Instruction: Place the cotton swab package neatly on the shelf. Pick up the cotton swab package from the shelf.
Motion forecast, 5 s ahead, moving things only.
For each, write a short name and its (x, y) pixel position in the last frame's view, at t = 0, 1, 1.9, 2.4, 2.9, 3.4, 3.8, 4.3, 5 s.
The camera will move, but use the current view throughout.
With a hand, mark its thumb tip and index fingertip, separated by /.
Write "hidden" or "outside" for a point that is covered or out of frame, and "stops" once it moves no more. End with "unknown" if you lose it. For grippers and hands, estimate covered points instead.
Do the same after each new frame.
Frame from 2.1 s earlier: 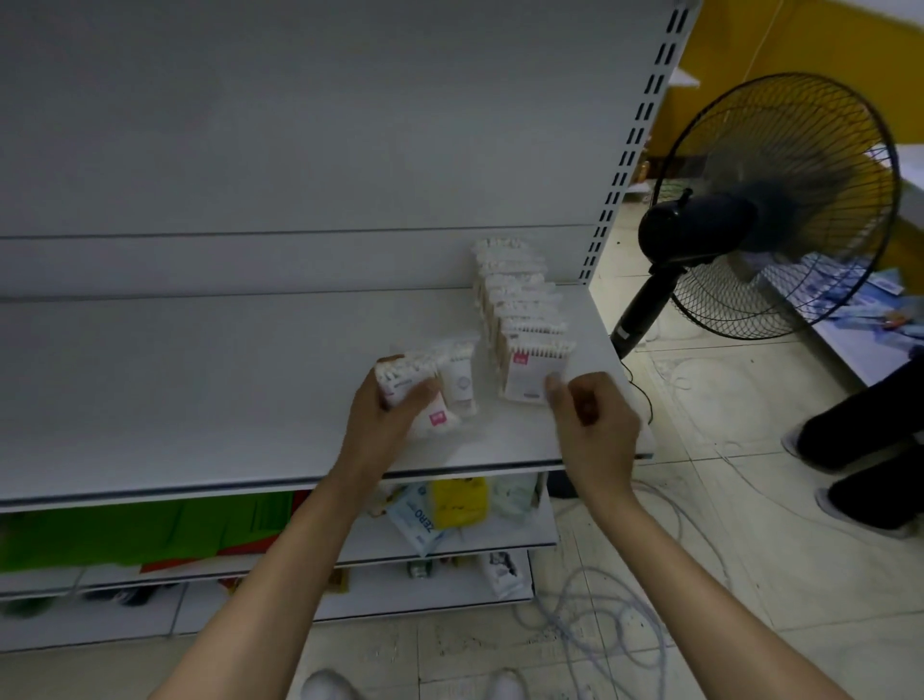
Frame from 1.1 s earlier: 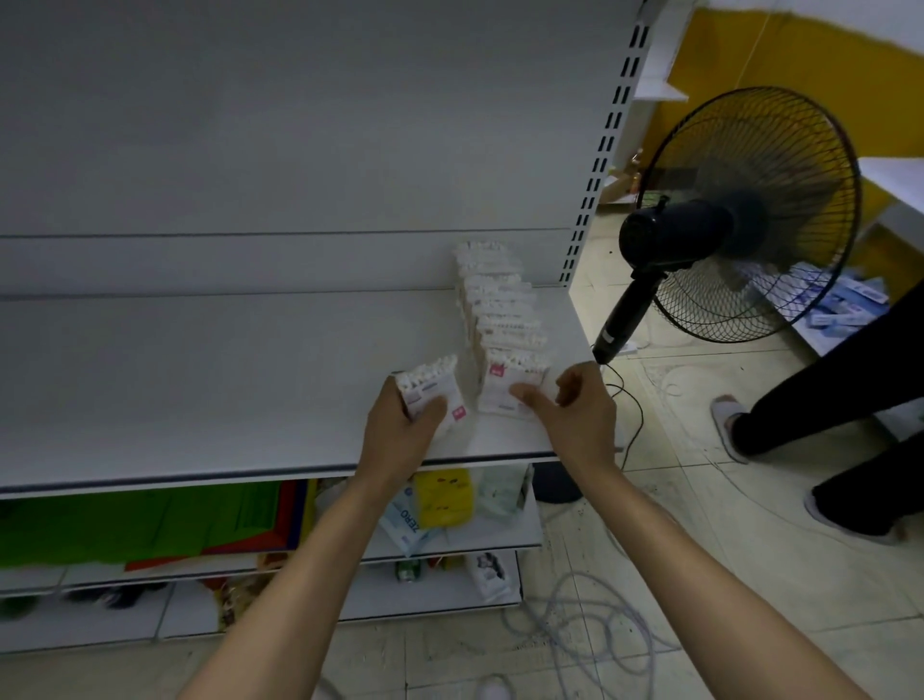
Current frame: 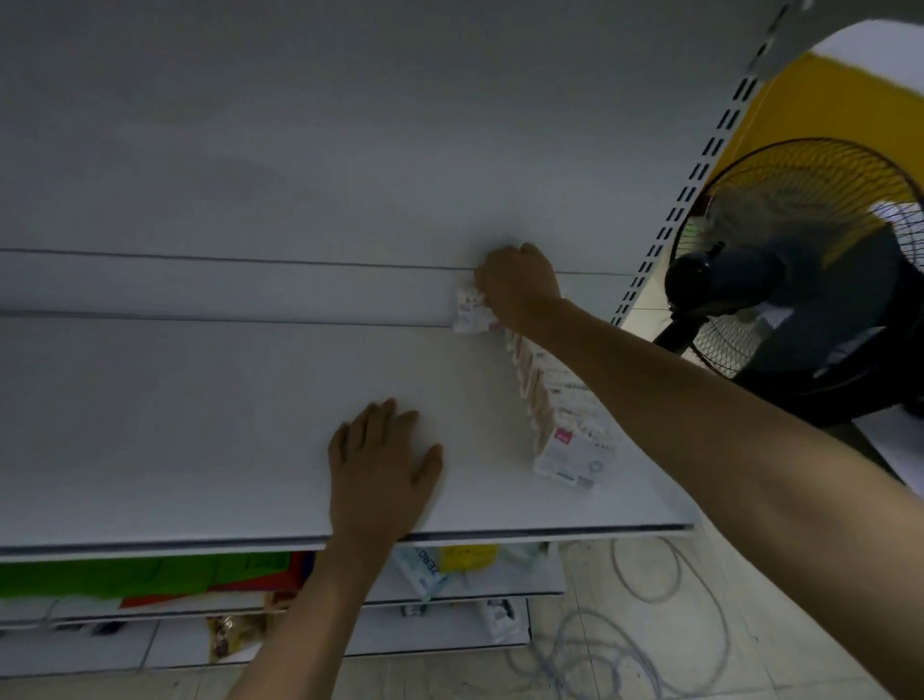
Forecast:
cotton swab package: (475, 307) (407, 428) (479, 310) stops
left hand: (432, 451)/(409, 429) (420, 437)/(413, 416) (424, 451)/(401, 425) (316, 477)/(282, 428) unknown
right hand: (499, 289)/(489, 284) (425, 418)/(408, 403) (496, 290)/(502, 280) (419, 486)/(422, 402) outside outside outside outside outside

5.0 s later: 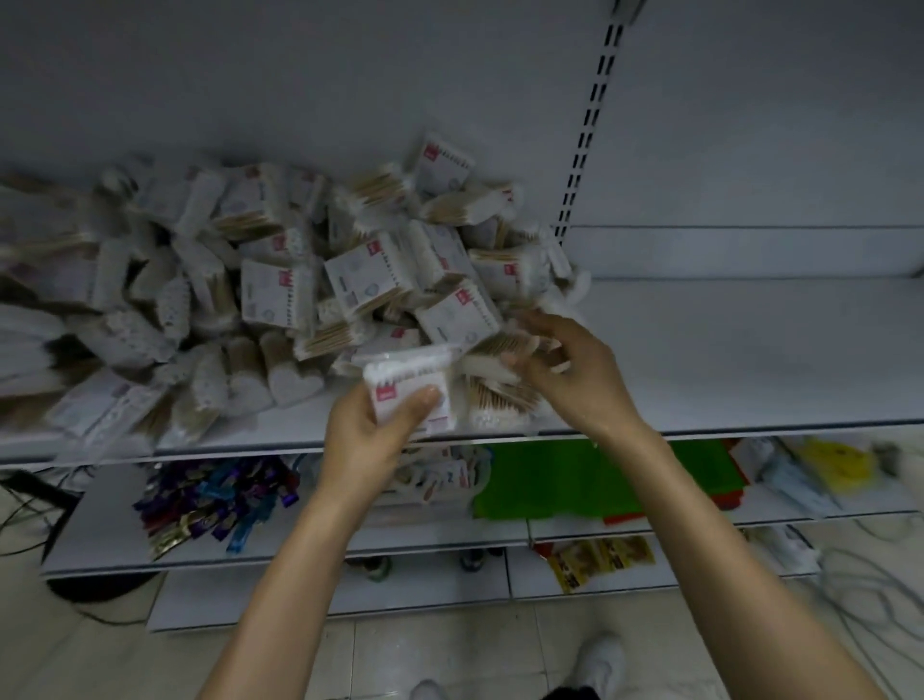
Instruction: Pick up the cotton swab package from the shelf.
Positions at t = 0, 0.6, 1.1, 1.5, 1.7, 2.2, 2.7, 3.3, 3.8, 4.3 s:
bunch of cotton swab packages: (411, 390) (486, 375) (475, 365) (397, 399) (358, 387) (318, 405) (270, 423) (221, 438) (443, 424) outside
cotton swab package: (505, 354) (568, 342) (559, 326) hidden hidden hidden hidden hidden hidden hidden
cotton swab package: hidden (479, 322) (479, 322) (478, 337) (470, 344) (392, 374) hidden hidden hidden hidden
cotton swab package: (368, 274) (368, 274) (368, 274) (368, 274) (368, 274) (368, 274) (368, 274) (372, 275) (516, 393) outside
left hand: (431, 391)/(430, 375) (512, 376)/(496, 345) (497, 366)/(494, 335) (411, 393)/(399, 360) (354, 369)/(377, 348) (302, 392)/(357, 351) (222, 387)/(320, 358) (170, 444)/(248, 375) (434, 397)/(484, 369) outside
right hand: (505, 349)/(512, 318) (581, 347)/(575, 323) (585, 320)/(581, 318) (461, 336)/(481, 315) (448, 370)/(472, 294) (372, 420)/(353, 340) (279, 358)/(276, 352) (371, 282)/(371, 307) (513, 383)/(527, 388) outside

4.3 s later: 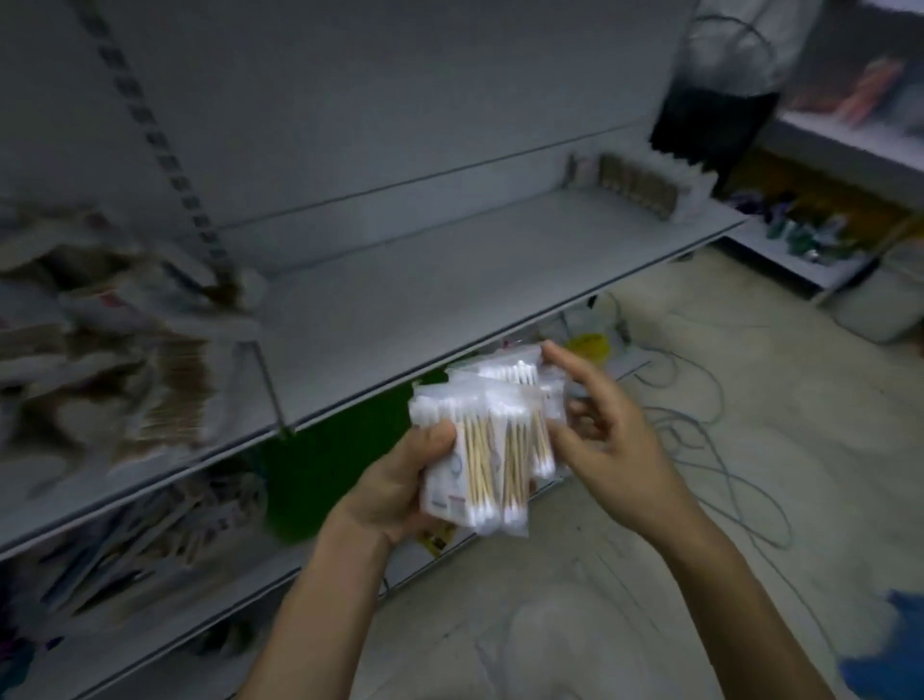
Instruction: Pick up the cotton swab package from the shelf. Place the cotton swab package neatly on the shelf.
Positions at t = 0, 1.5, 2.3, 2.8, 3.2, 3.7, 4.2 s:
bunch of cotton swab packages: (476, 455) (610, 199) (647, 198) (645, 204) (663, 198) (655, 200) (643, 162)
cotton swab package: hidden hidden (617, 203) (615, 202) (634, 201) (604, 178) hidden
cotton swab package: (520, 390) (592, 162) hidden hidden hidden hidden hidden
left hand: (482, 420)/(525, 418) (618, 209)/(569, 205) (634, 216)/(616, 208) (639, 215)/(602, 217) (654, 218)/(631, 201) (658, 217)/(629, 227) (659, 216)/(608, 214)
right hand: (537, 419)/(537, 350) (603, 143)/(593, 131) (623, 147)/(616, 137) (606, 162)/(592, 150) (634, 202)/(617, 205) (605, 163)/(597, 155) (634, 166)/(626, 153)

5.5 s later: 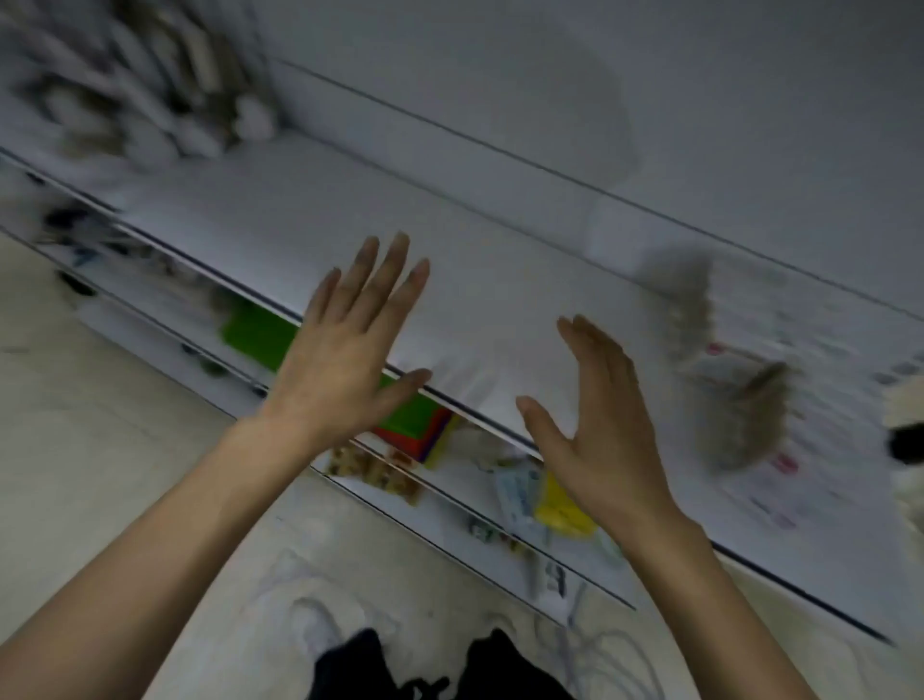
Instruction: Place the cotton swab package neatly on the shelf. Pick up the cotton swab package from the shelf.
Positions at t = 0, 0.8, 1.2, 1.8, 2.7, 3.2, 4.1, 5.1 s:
bunch of cotton swab packages: hidden (111, 158) (111, 158) (101, 173) (76, 180) outside outside outside
left hand: (430, 370)/(417, 258) outside outside (63, 162)/(101, 135) (12, 159)/(64, 147) outside outside outside
right hand: (524, 391)/(561, 314) (113, 195)/(134, 144) (72, 171)/(95, 138) (62, 169)/(89, 142) (56, 171)/(78, 171) outside outside outside

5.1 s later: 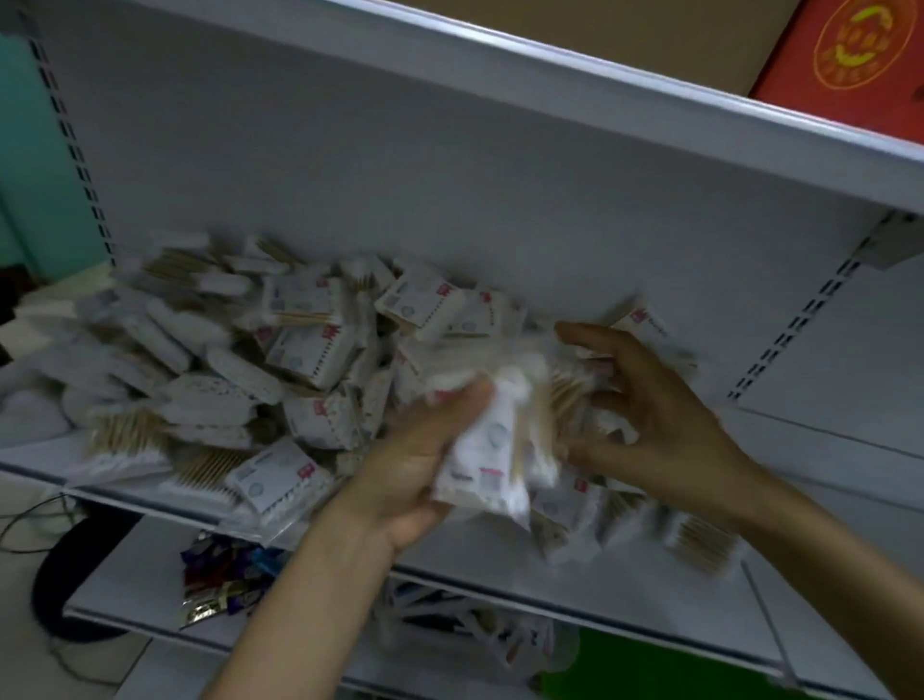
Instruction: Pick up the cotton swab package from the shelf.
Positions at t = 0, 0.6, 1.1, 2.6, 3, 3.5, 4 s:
bunch of cotton swab packages: (488, 426) (520, 433) (622, 468) (443, 498) (422, 652) outside outside
cotton swab package: hidden (657, 435) hidden (522, 463) (622, 632) outside hidden
left hand: (508, 389)/(537, 377) (511, 409)/(555, 386) (654, 418)/(587, 357) (403, 483)/(463, 412) (378, 633)/(430, 517) outside outside
right hand: (562, 446)/(552, 331) (660, 404)/(677, 390) (710, 411)/(590, 392) (488, 507)/(484, 452) (644, 633)/(646, 634) outside outside/(530, 642)

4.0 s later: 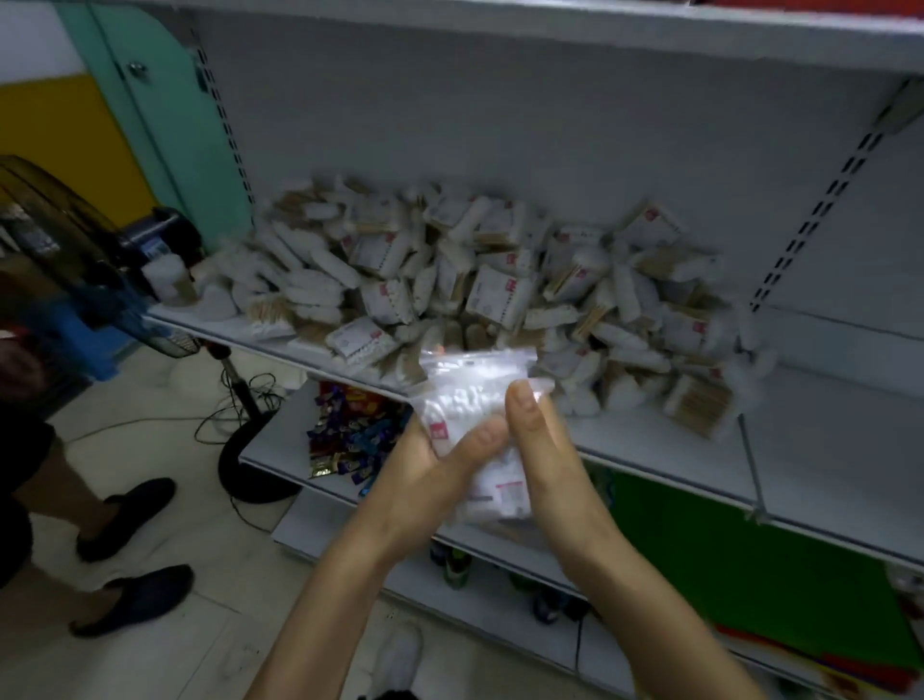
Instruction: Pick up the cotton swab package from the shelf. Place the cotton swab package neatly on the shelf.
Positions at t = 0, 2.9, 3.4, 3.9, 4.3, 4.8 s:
bunch of cotton swab packages: (481, 430) hidden hidden outside outside outside
cotton swab package: (573, 248) (548, 245) (742, 465) outside outside outside
right hand: (501, 386)/(475, 371) (521, 223)/(564, 196) (774, 411)/(789, 407) outside outside outside

